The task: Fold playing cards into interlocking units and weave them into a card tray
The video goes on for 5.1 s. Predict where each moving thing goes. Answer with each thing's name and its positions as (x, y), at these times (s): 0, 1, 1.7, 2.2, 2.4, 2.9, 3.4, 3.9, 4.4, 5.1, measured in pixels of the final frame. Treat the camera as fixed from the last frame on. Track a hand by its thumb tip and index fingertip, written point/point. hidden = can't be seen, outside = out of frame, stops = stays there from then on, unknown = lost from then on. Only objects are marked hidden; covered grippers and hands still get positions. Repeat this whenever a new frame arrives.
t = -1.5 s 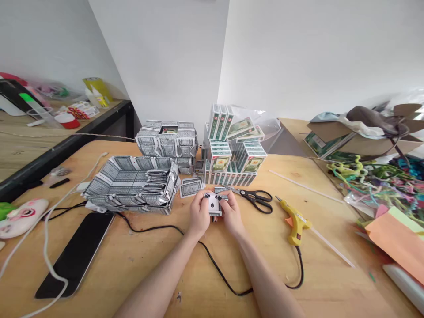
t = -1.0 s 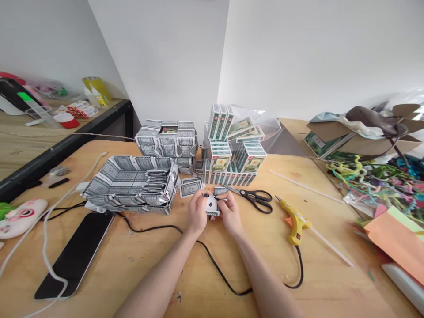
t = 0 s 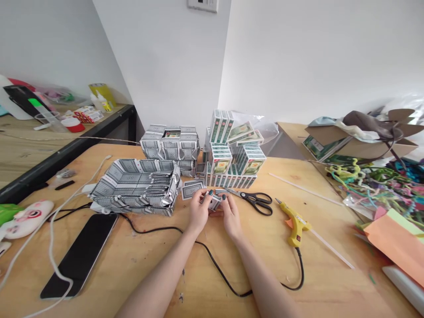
left hand: (211, 195)/(210, 192) (211, 196)/(213, 195) (212, 198)/(212, 198) (211, 199)/(213, 201) (211, 198)/(213, 200) (211, 197)/(211, 199) (209, 192)/(209, 193) (215, 199)/(219, 196) (214, 202)/(220, 196) (215, 205)/(218, 198)
right hand: (222, 199)/(218, 197) (218, 203)/(213, 204) (219, 204)/(211, 207) (217, 202)/(212, 205) (217, 203)/(214, 209) (217, 206)/(210, 205) (217, 202)/(211, 203) (227, 200)/(223, 197) stops

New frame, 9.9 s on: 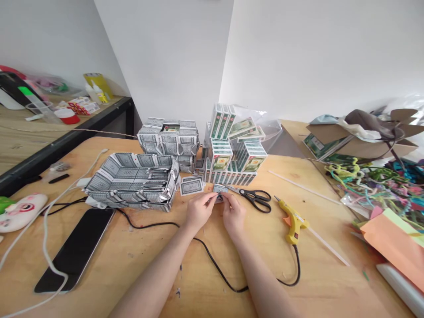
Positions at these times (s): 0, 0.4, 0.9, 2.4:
folded playing card unit: (219, 198) (218, 200) (218, 199) (218, 208)

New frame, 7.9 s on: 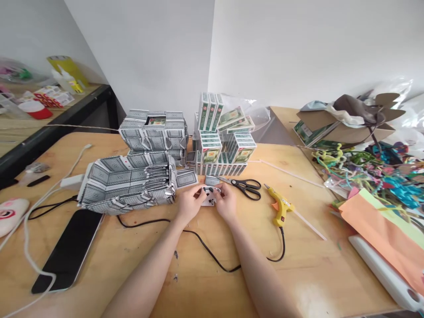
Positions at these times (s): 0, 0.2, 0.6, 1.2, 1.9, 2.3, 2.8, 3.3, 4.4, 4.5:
left hand: (203, 192)/(207, 187) (203, 192)/(207, 186) (206, 189)/(207, 185) (203, 188)/(205, 183) (203, 189)/(207, 186) (206, 196)/(211, 189) (206, 195)/(209, 188) (201, 199)/(205, 194) stops
right hand: (214, 190)/(214, 191) (215, 189)/(215, 191) (216, 187)/(217, 189) (211, 190)/(209, 184) (215, 189)/(212, 180) (217, 188)/(213, 189) (220, 187)/(217, 190) (215, 193)/(214, 195) (210, 197)/(213, 200) (213, 195)/(215, 199)

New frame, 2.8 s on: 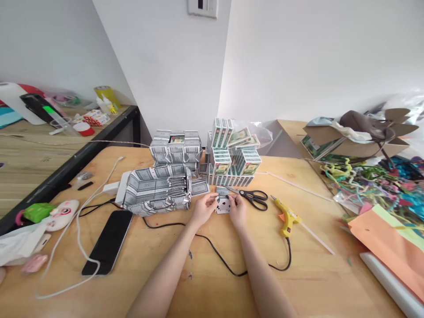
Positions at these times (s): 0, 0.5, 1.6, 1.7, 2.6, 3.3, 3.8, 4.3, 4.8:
folded playing card unit: (223, 204) (218, 210) (217, 211) (217, 209) (220, 204) (219, 203) (218, 202) (217, 207) (218, 209)
left hand: (217, 203)/(219, 197) (213, 206)/(216, 202) (214, 201)/(215, 204) (214, 201)/(216, 203) (217, 205)/(215, 208) (215, 203)/(212, 207) (212, 203)/(214, 194) (213, 202)/(219, 198) (207, 199)/(206, 194)
right hand: (229, 197)/(227, 199) (225, 201)/(224, 204) (221, 205)/(223, 207) (223, 203)/(225, 207) (224, 203)/(225, 194) (224, 202)/(222, 201) (224, 203)/(221, 200) (223, 205)/(217, 205) (224, 204)/(215, 208)

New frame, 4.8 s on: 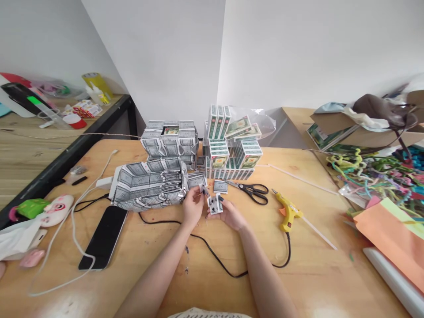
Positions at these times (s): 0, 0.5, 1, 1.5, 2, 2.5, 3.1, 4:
folded playing card unit: (215, 205) (229, 192) (222, 198) (221, 198) (218, 199) stops
folded playing card: (204, 190) (211, 187) (216, 198) (215, 198) hidden hidden hidden hidden
left hand: (204, 194)/(203, 188) (207, 196)/(206, 190) (217, 207)/(216, 208) (213, 208)/(213, 208) (212, 209)/(212, 210) (212, 209)/(213, 211) (212, 208)/(212, 212) (216, 209)/(215, 212)
right hand: (221, 200)/(212, 203) (238, 190)/(227, 192) (224, 195)/(220, 192) (223, 196)/(220, 192) (221, 196)/(216, 194) stops

